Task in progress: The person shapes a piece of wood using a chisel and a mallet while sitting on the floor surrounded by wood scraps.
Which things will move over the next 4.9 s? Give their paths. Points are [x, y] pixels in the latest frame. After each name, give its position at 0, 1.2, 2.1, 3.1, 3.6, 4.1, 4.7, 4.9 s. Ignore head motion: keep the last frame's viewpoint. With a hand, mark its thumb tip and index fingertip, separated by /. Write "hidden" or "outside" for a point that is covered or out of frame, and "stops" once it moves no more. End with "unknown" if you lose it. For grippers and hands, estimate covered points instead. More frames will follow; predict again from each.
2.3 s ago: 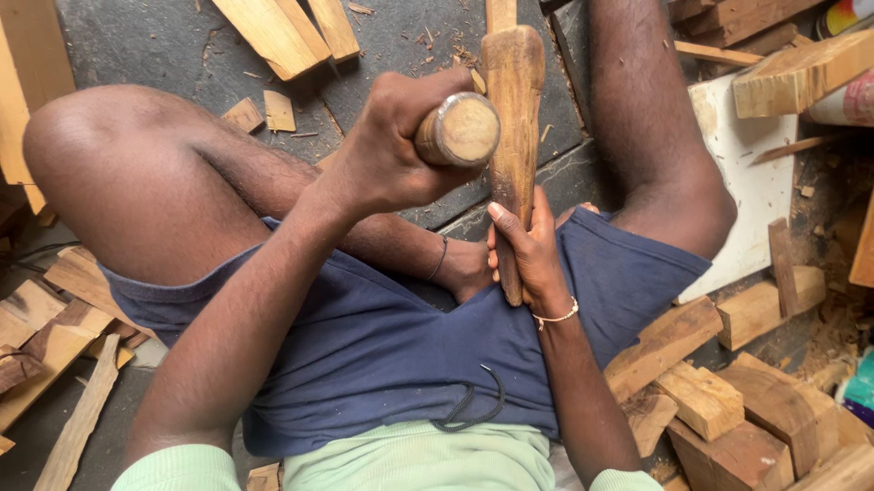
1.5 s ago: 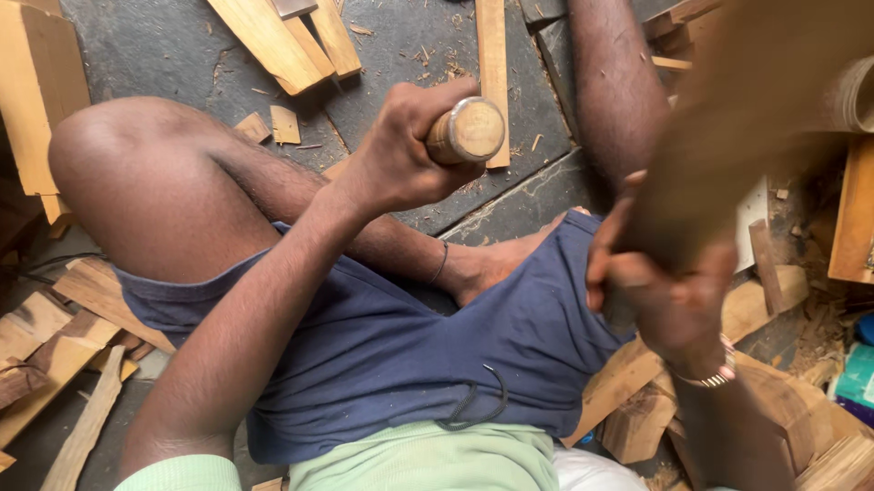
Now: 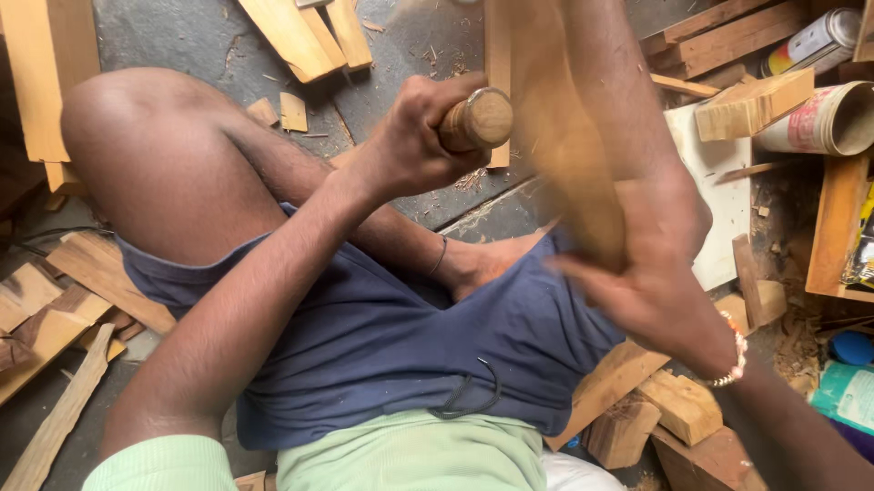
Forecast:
wooden-handled chisel: [470, 123] [455, 125] [397, 25] [574, 99] [570, 71] [563, 79] [563, 81] [604, 42]
club-shaped wooden mallet: [563, 123] [540, 107] [526, 135] [675, 107] [706, 120] [730, 132] [605, 114] [611, 114]
left hand: [493, 150]/[494, 105] [488, 132]/[464, 108] [482, 23]/[449, 48] [577, 126]/[579, 86] [576, 99]/[578, 56] [563, 109]/[566, 66] [561, 108]/[574, 65] [575, 83]/[576, 43]
right hand: [557, 266]/[584, 188] [518, 221]/[545, 195] [492, 200]/[499, 195] [614, 186]/[601, 172] [650, 192]/[626, 179] [681, 194]/[659, 173] [565, 179]/[573, 178] [572, 167]/[579, 169]

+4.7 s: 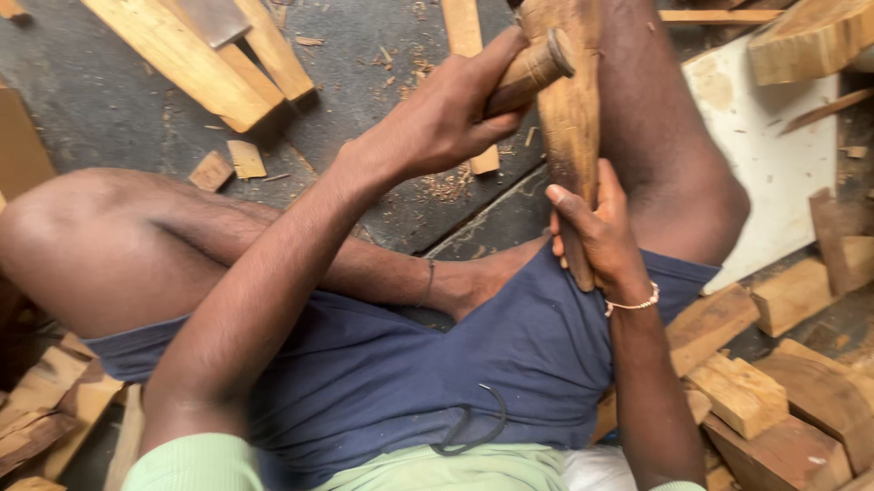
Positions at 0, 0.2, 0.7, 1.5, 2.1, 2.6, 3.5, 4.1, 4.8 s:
wooden-handled chisel: [519, 79] [542, 41] [389, 139] [357, 188] [53, 120] [34, 188] outside outside outside
club-shaped wooden mallet: [571, 123] [579, 123] [516, 107] [641, 107] [428, 93] [405, 95] stops
short reddish-brown wood workpiece: [326, 192] [326, 192] [326, 192] [326, 192] [326, 192] [338, 195] [339, 199] [322, 208] [313, 208]
left hand: [522, 113]/[530, 55] [514, 103]/[506, 50] [454, 163]/[411, 141] [411, 196]/[379, 192] [39, 72]/[2, 65] outside outside outside [26, 200]/outside
right hand: [550, 187]/[565, 176] [555, 171]/[571, 166] [512, 191]/[539, 178] [579, 259]/[610, 174] [455, 182]/[482, 129] [365, 197]/[330, 152] [386, 187]/[377, 162] [377, 183]/[349, 169] [368, 172]/[355, 160]

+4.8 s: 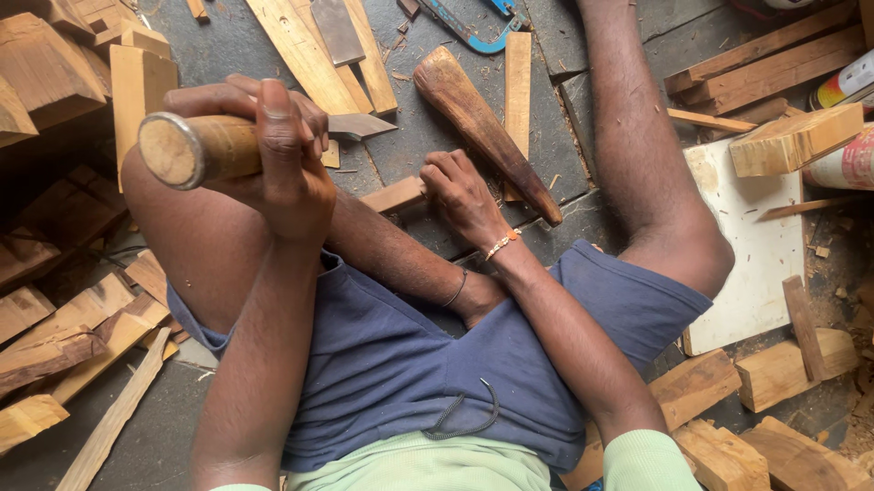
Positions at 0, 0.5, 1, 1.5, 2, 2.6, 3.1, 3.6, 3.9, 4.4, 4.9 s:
wooden-handled chisel: [232, 143] [239, 139] [250, 137] [256, 132] [268, 127] [484, 200] [518, 146] [531, 123] [511, 133] [539, 115] [528, 122]
club-shaped wooden mallet: [481, 130] [481, 130] [481, 130] [481, 130] [481, 130] [475, 122] [531, 99] [841, 284] [596, 137] [804, 259] [719, 146]
left hand: [277, 94]/[249, 102] [282, 92]/[255, 100] [296, 93]/[267, 100] [305, 92]/[280, 98] [315, 100]/[296, 107] [514, 220]/[500, 184] [534, 193]/[527, 136] [558, 155]/[541, 120] stops
right hand: [430, 191]/[426, 176] [436, 192]/[432, 168] [436, 180]/[434, 168] [441, 206]/[423, 170] [447, 200]/[442, 161] [497, 179]/[512, 133] [520, 174]/[527, 146] [613, 226]/[655, 170] [580, 252]/[626, 184] [601, 228]/[657, 161] [636, 235]/[649, 208]

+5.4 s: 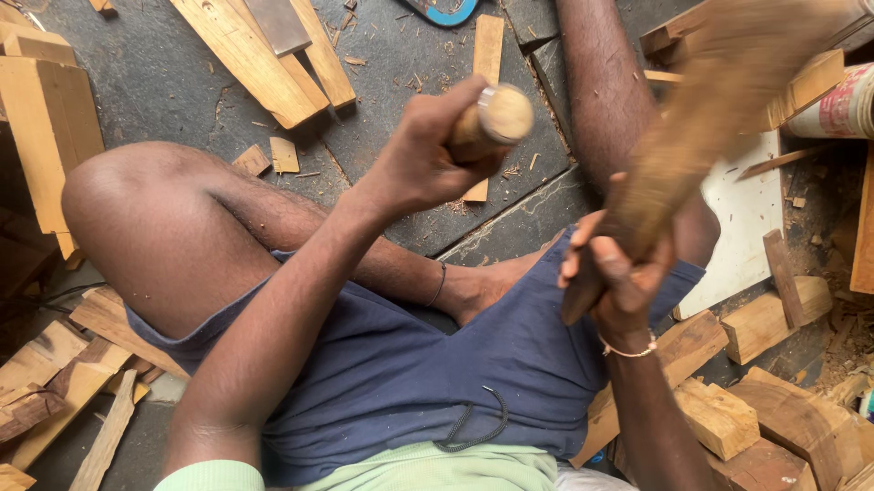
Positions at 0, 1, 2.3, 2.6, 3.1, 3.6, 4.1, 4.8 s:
wooden-handled chisel: [485, 125] [518, 110] [506, 114] [486, 104] [463, 114] [470, 153] [464, 166] [289, 103]
club-shaped wooden mallet: [676, 150] [613, 129] [782, 193] [648, 145] [569, 168] [576, 163] [562, 161] [537, 115]
left hand: [515, 156]/[501, 120] [537, 133]/[540, 81] [520, 142]/[509, 107] [505, 125]/[498, 83] [495, 126]/[479, 108] [496, 174]/[492, 148] [518, 137]/[482, 114] [364, 60]/[334, 55]
right hand: [603, 238]/[623, 179] [583, 250]/[641, 147] [573, 246]/[616, 183] [570, 242]/[614, 202] [533, 220]/[541, 214] [534, 216]/[544, 207] [524, 217]/[532, 205] [442, 205]/[437, 157]

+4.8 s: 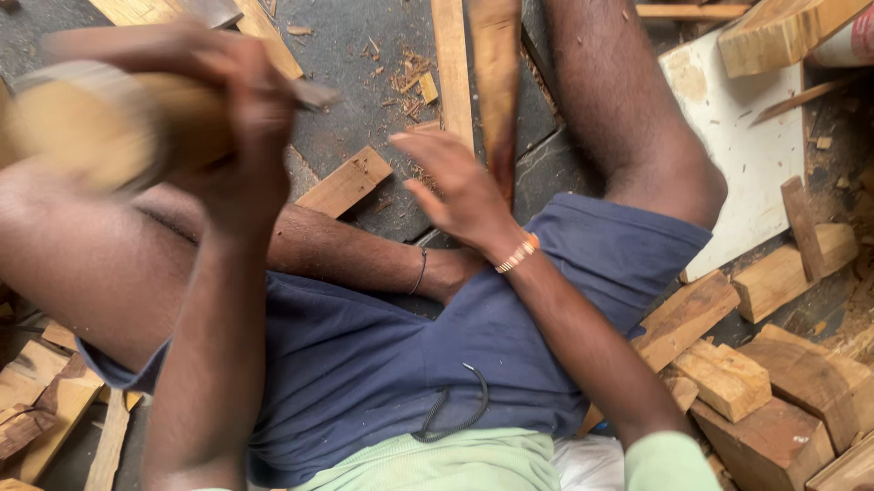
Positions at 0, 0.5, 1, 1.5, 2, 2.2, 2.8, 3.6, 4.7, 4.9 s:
wooden-handled chisel: [157, 120] [97, 192] [119, 246] [121, 223] [110, 152] [190, 129] [205, 126] [337, 157] [297, 130] [293, 167]
club-shaped wooden mallet: [497, 82] [497, 82] [497, 82] [497, 82] [497, 82] [497, 82] [497, 82] [500, 73] [575, 196] [326, 218]
short reddish-brown wood workpiece: [344, 184] [383, 222] [360, 204] [340, 188] stops
left hand: [251, 51]/[206, 51] [208, 86]/[176, 118] [238, 108]/[183, 141] [220, 101]/[135, 124] [219, 68]/[127, 72] [299, 91]/[236, 79] [308, 91]/[256, 85] [395, 150]/[367, 156] [355, 125]/[331, 140] [349, 113]/[329, 122]
right hand: [410, 189]/[397, 137] [410, 239]/[396, 189] [394, 186]/[379, 175] [377, 168]/[374, 155] [374, 209]/[363, 138] [364, 189]/[349, 136] [414, 193]/[356, 160] [481, 147]/[519, 109] [521, 232]/[664, 55] [475, 274]/[467, 173]

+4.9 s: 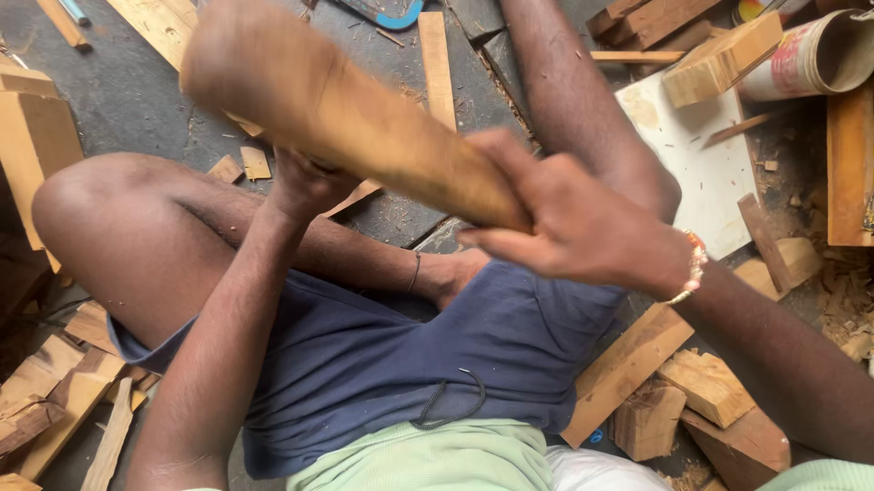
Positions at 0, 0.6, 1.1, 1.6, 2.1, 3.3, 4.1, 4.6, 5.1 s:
wooden-handled chisel: [321, 164] [309, 134] [353, 156] [344, 137] [275, 119] hidden [316, 142] [285, 132] [249, 120]
club-shaped wooden mallet: [369, 125] [495, 85] [494, 80] [542, 86] [461, 99] [409, 148] [598, 43] [446, 107] [482, 99]
left hand: [369, 119]/[352, 126] [366, 110]/[348, 129] [392, 155]/[380, 155] [384, 133]/[367, 142] [332, 92]/[312, 94] [395, 147]/[377, 145] [377, 124]/[355, 137] [380, 132]/[369, 125] [344, 127]/[333, 106]
right hand: [477, 239]/[467, 154] [494, 217]/[515, 169] [473, 227]/[521, 137] [496, 191]/[542, 100] [486, 222]/[514, 145] [494, 253]/[496, 181] [508, 234]/[571, 139] [480, 248]/[483, 148] [462, 234]/[487, 161]

